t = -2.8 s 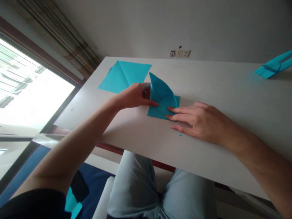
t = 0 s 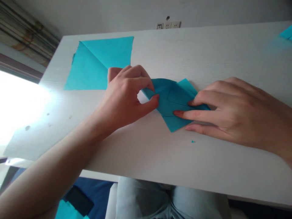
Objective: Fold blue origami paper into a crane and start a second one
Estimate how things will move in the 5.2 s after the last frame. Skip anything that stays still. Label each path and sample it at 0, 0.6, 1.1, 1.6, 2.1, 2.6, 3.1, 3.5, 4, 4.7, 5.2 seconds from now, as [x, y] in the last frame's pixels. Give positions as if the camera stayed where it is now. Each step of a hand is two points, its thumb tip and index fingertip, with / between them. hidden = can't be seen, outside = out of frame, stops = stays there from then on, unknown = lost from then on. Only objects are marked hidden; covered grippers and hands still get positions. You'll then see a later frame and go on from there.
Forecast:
partly folded blue origami paper: [173, 103] [173, 103] [173, 103] [170, 103] [170, 102] [171, 110] [166, 113] [164, 113] stops
left hand: [155, 97]/[151, 96] [155, 98]/[149, 96] [153, 100]/[154, 94] [151, 93]/[143, 78] [150, 96]/[146, 87] [161, 100]/[151, 82] [160, 98]/[155, 88] [161, 92]/[154, 90] [158, 84]/[154, 92] [161, 78]/[155, 83] [158, 71]/[158, 83]
right hand: [190, 118]/[179, 112] [185, 119]/[185, 122] [180, 120]/[172, 112] [177, 120]/[167, 110] [176, 119]/[163, 110] [164, 145]/[163, 115] [167, 159]/[160, 119] [163, 154]/[158, 119] [163, 156]/[157, 122] [163, 154]/[156, 125] [165, 157]/[157, 122]

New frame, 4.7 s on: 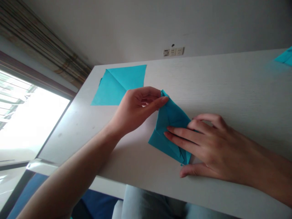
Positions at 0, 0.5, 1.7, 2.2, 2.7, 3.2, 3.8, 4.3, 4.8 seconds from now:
left hand: [169, 99]/[164, 102] [167, 94]/[167, 101] [161, 101]/[163, 96] [162, 110]/[161, 94] [160, 130]/[157, 99] [159, 120]/[157, 100] [160, 109]/[161, 97] [158, 104]/[159, 97] [159, 101]/[159, 93]
right hand: [172, 166]/[165, 137] [174, 168]/[166, 134] [173, 168]/[167, 133] [172, 170]/[167, 133] [169, 167]/[169, 136] [171, 170]/[168, 135] [167, 174]/[168, 138] [166, 175]/[170, 136] [168, 180]/[171, 139]

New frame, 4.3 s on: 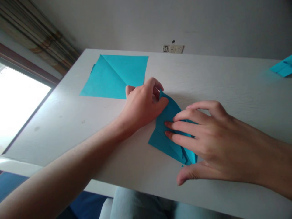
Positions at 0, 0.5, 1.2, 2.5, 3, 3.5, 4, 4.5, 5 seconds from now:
partly folded blue origami paper: [172, 130] [173, 128] [173, 129] [166, 170] [169, 168] [169, 169] [169, 169] stops
left hand: [158, 100]/[161, 93] [161, 97]/[163, 88] [159, 104]/[158, 94] [156, 198]/[181, 159] [152, 180]/[174, 159] [160, 194]/[177, 157] [154, 176]/[173, 154] [159, 175]/[172, 148] [160, 177]/[166, 148]
right hand: [166, 176]/[170, 135] [166, 180]/[171, 138] [169, 185]/[172, 138] [189, 138]/[184, 131] [192, 148]/[182, 147] [192, 146]/[181, 145] [193, 146]/[179, 142] [195, 148]/[184, 150] [194, 144]/[181, 143]

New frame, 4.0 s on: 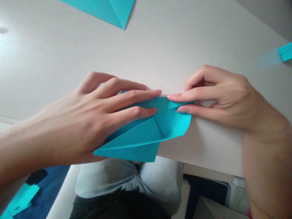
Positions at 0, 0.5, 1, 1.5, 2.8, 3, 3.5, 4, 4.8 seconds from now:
partly folded blue origami paper: [147, 128] [146, 128] [145, 129] [145, 129] [144, 129] [144, 128] [166, 117] [186, 118] [190, 125]
left hand: [128, 134]/[155, 114] [135, 130]/[156, 107] [135, 133]/[149, 110] [129, 128]/[150, 109] [126, 123]/[155, 106] [123, 123]/[159, 104] [172, 158]/[166, 99] [200, 169]/[176, 100] [168, 123]/[173, 98]
right hand: [180, 107]/[166, 101] [182, 109]/[169, 111] [182, 104]/[167, 105] [184, 111]/[174, 104] [182, 129]/[163, 101] [193, 126]/[175, 99] [221, 132]/[199, 81] [199, 153]/[187, 82] [197, 138]/[180, 91]

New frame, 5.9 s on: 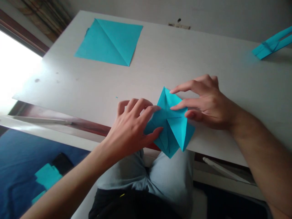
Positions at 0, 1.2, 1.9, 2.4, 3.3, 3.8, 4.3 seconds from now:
partly folded blue origami paper: [170, 122] [158, 117] [159, 116] [157, 116] [159, 113] [160, 116] [159, 118]
left hand: [161, 125]/[160, 108] [148, 109]/[150, 104] [149, 109]/[151, 106] [149, 114]/[152, 110] [148, 112]/[153, 107] [149, 114]/[155, 109] [148, 112]/[153, 110]
right hand: [180, 118]/[172, 114] [168, 139]/[164, 110] [177, 130]/[171, 101] [174, 129]/[166, 105] [178, 117]/[170, 101] [180, 97]/[172, 100] [171, 103]/[166, 99]

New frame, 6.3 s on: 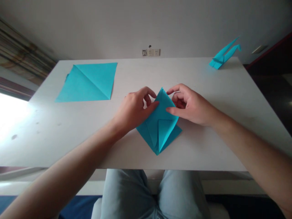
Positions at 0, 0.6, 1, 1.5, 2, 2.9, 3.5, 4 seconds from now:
partly folded blue origami paper: [159, 122] [160, 124] [162, 125] [162, 125] [163, 124] [158, 128] [156, 125] [156, 125]
left hand: [154, 104]/[154, 100] [156, 116]/[161, 105] [157, 116]/[161, 103] [159, 116]/[161, 100] [160, 116]/[161, 99] [161, 114]/[163, 114] [147, 132]/[144, 136] [144, 131]/[141, 138]
right hand: [164, 112]/[166, 96] [165, 107]/[164, 97] [164, 110]/[157, 98] [160, 117]/[156, 99] [159, 132]/[158, 95] [164, 125]/[170, 124] [160, 124]/[168, 122] [165, 118]/[170, 121]

